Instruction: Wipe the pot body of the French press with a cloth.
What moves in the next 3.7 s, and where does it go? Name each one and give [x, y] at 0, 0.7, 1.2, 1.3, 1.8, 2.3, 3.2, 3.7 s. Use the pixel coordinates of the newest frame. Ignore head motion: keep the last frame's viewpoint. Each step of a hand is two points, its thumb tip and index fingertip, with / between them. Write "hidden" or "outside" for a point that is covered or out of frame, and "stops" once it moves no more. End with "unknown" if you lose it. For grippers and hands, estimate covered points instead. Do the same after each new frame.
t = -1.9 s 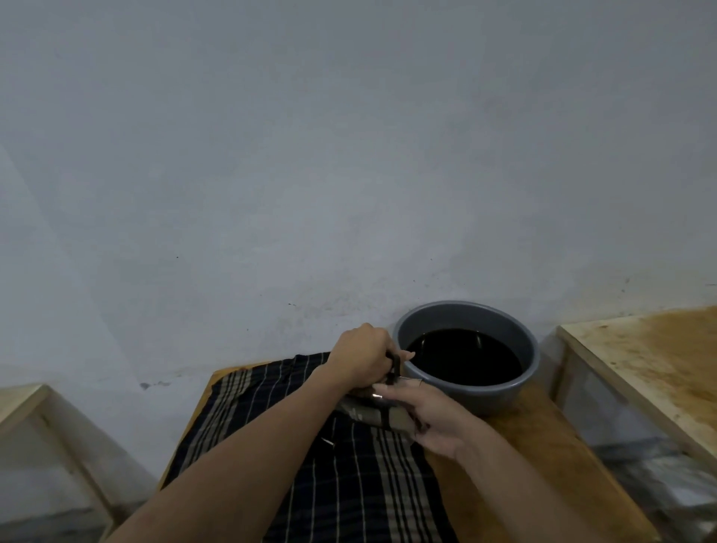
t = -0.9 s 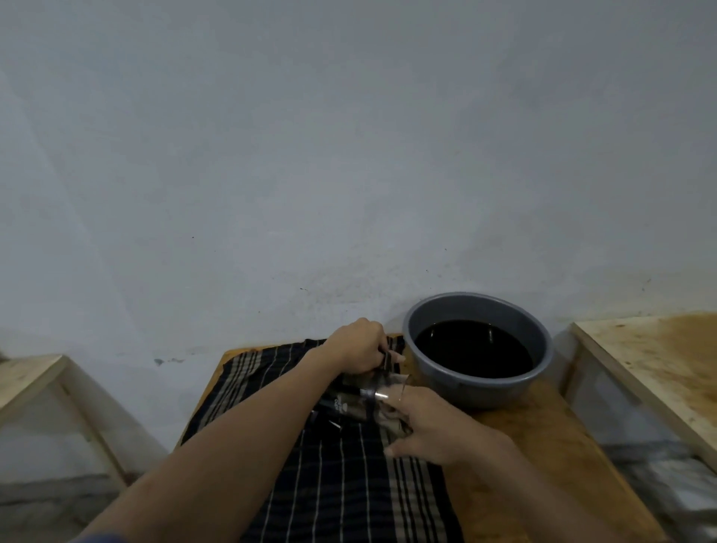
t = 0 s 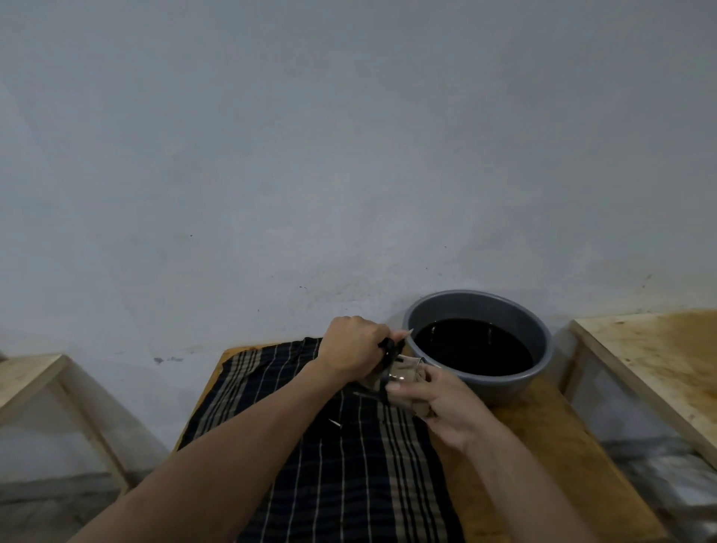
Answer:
glass French press pot with black frame: [383, 377] [366, 361] [389, 363] [397, 361] [377, 348] [407, 350] [375, 342] [383, 343]
tan wiping cloth: [403, 381] [460, 328] [405, 354] [418, 332] [432, 356] [434, 294] [419, 330] [423, 326]
left hand: [386, 333]/[366, 348] [348, 318]/[346, 346] [367, 359]/[376, 361] [371, 357]/[381, 360] [346, 356]/[358, 348] [380, 349]/[394, 352] [368, 347]/[382, 348] [370, 348]/[373, 346]
right hand: [388, 388]/[383, 368] [461, 322]/[469, 310] [393, 353]/[397, 331] [407, 331]/[407, 323] [425, 350]/[420, 340] [419, 289]/[414, 287] [409, 328]/[392, 326] [409, 331]/[404, 331]

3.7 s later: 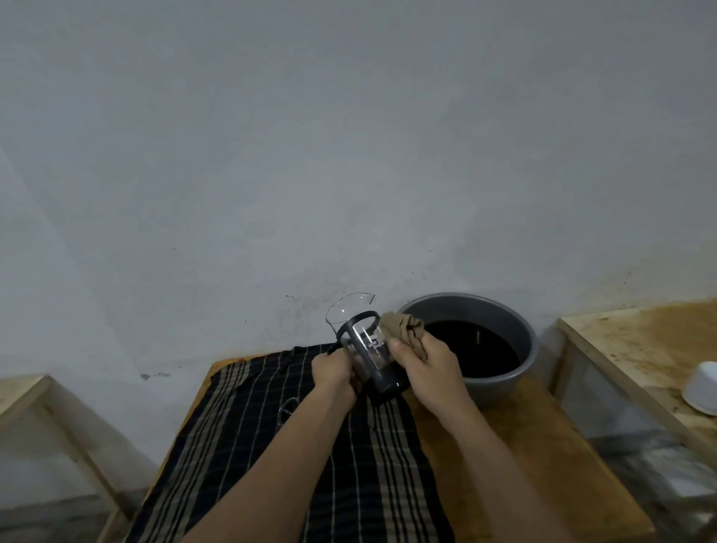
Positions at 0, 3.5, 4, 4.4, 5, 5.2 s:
glass French press pot with black frame: [367, 349] [337, 333] [342, 335] [346, 336] [352, 338] [355, 338]
tan wiping cloth: [403, 331] [380, 345] [376, 386] [356, 344] [385, 307] [389, 316]
left hand: [354, 355]/[358, 353] [339, 361]/[348, 353] unknown
right hand: [390, 337]/[385, 337] [380, 355]/[379, 347] [380, 362]/[370, 362] [351, 367]/[352, 333] [377, 308]/[372, 318] [377, 312]/[368, 310]

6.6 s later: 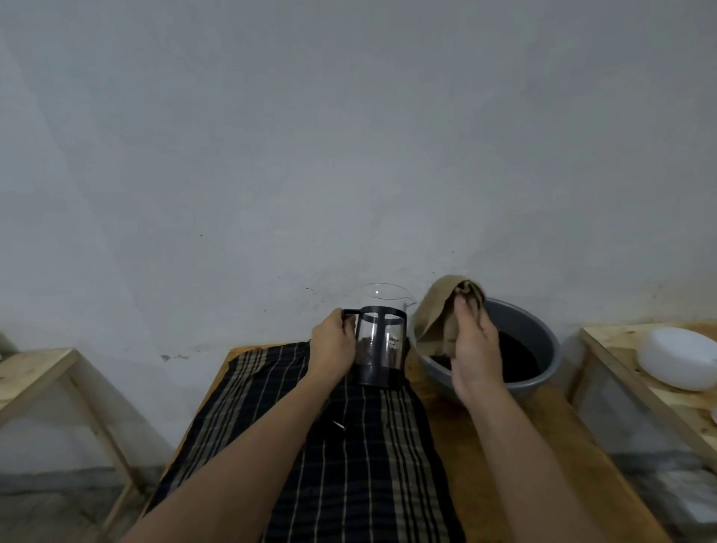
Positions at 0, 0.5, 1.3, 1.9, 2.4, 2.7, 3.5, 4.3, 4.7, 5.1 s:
glass French press pot with black frame: [381, 338] [391, 360] [384, 378] [369, 376] [376, 382] [371, 366] [364, 369] [393, 321] [389, 346] [386, 371]
tan wiping cloth: [444, 310] [443, 318] [425, 379] [447, 348] [431, 381] [448, 354] [440, 360] [424, 330] [438, 385] [449, 428]
left hand: [344, 315]/[351, 324] [370, 313]/[370, 318] [387, 334]/[389, 330] [370, 325]/[371, 322] [377, 333]/[381, 337] [373, 320]/[376, 326] [373, 318]/[345, 341] [358, 311]/[363, 333] unknown
right hand: [454, 297]/[446, 290] [447, 285]/[426, 298] [405, 368]/[407, 365] [447, 331]/[440, 324] [413, 362]/[407, 370] [448, 333]/[436, 335] [429, 320]/[408, 333] [402, 333]/[408, 318] unknown

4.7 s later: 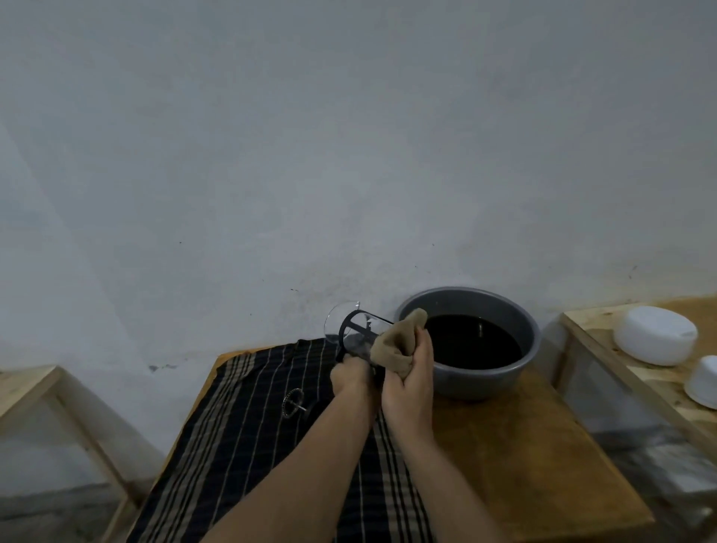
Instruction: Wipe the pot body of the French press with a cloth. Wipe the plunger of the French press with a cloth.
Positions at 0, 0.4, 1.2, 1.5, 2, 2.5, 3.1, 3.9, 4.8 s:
glass French press pot with black frame: [370, 341] [368, 365] [388, 396] [348, 370] [339, 321] stops
tan wiping cloth: [414, 374] [430, 416] [442, 458] [442, 458] [442, 458] [442, 458] [442, 458] [442, 458] [415, 390]
metal plunger with black lid: [305, 410] [305, 410] [305, 410] [305, 410] [305, 410] [305, 410] [305, 410] [344, 421] [361, 421]

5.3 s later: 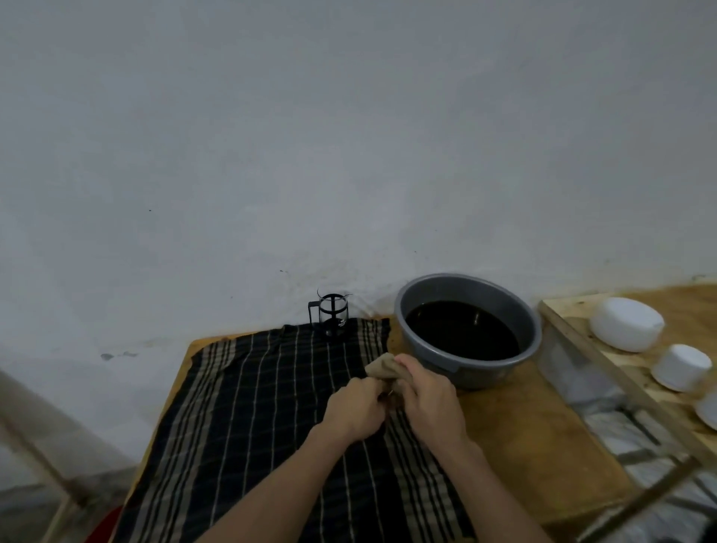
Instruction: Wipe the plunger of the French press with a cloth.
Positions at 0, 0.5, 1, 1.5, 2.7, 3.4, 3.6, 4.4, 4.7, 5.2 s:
tan wiping cloth: [387, 371] [405, 366] [386, 406] [386, 333] [386, 355] [383, 342] [392, 364] [401, 340] [395, 329] [398, 340]
metal plunger with black lid: [383, 396] [379, 389] [391, 398] [374, 392] [380, 386] [377, 393] [386, 383] [388, 352] [404, 357] [403, 352]
left hand: [383, 396]/[383, 398] [369, 393]/[370, 401] [382, 396]/[382, 398] [384, 374]/[390, 385] [386, 365]/[392, 375] [387, 379]/[389, 384] [382, 390]/[371, 381] [380, 350]/[390, 350] [398, 358]/[405, 367] [397, 359]/[381, 352]
right hand: [402, 377]/[396, 350] [444, 341]/[427, 356] [389, 365]/[401, 382] [393, 351]/[390, 343] [390, 341]/[400, 336] [389, 344]/[403, 341] [395, 349]/[401, 345] [410, 315]/[406, 319] [401, 320]/[406, 322] [389, 346]/[402, 333]

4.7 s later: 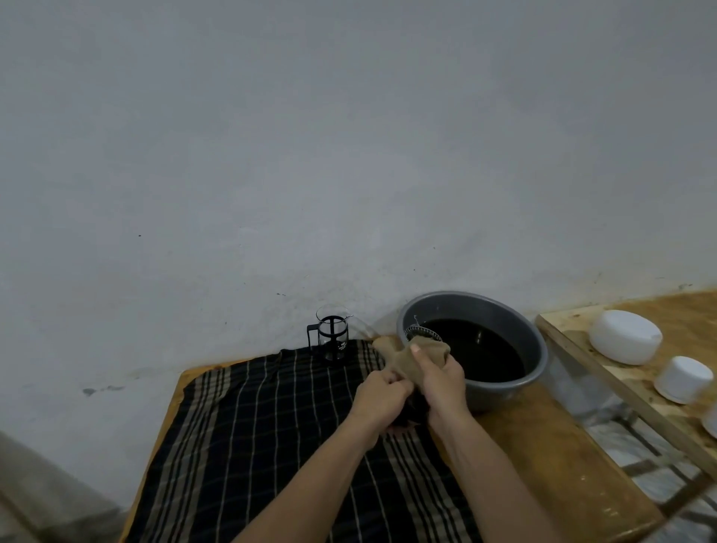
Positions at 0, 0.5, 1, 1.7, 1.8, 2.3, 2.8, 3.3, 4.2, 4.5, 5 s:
tan wiping cloth: [410, 358] [411, 369] [401, 364] [389, 345] [397, 350] [401, 351] [390, 354] [427, 351] [398, 349] [391, 339] [415, 310]
metal plunger with black lid: [410, 381] [409, 376] [403, 365] [403, 358] [401, 362] [377, 347] [404, 368] [381, 350] [383, 360] [410, 353] [406, 349]
left hand: [410, 387]/[417, 396] [409, 388]/[390, 380] [355, 367]/[380, 379] [390, 350]/[411, 361] [384, 357]/[401, 369] [371, 352]/[388, 369] [388, 349]/[415, 372] [360, 350]/[385, 365] [360, 354]/[383, 363] [363, 340]/[402, 365] [376, 337]/[393, 362]
right hand: [410, 346]/[414, 347] [399, 373]/[410, 358] [387, 368]/[393, 360] [383, 338]/[390, 342] [395, 333]/[394, 337] [393, 347]/[398, 332] [387, 344]/[387, 349] [449, 325]/[440, 312] [392, 342]/[389, 332] [388, 336]/[392, 345] [413, 313]/[420, 313]

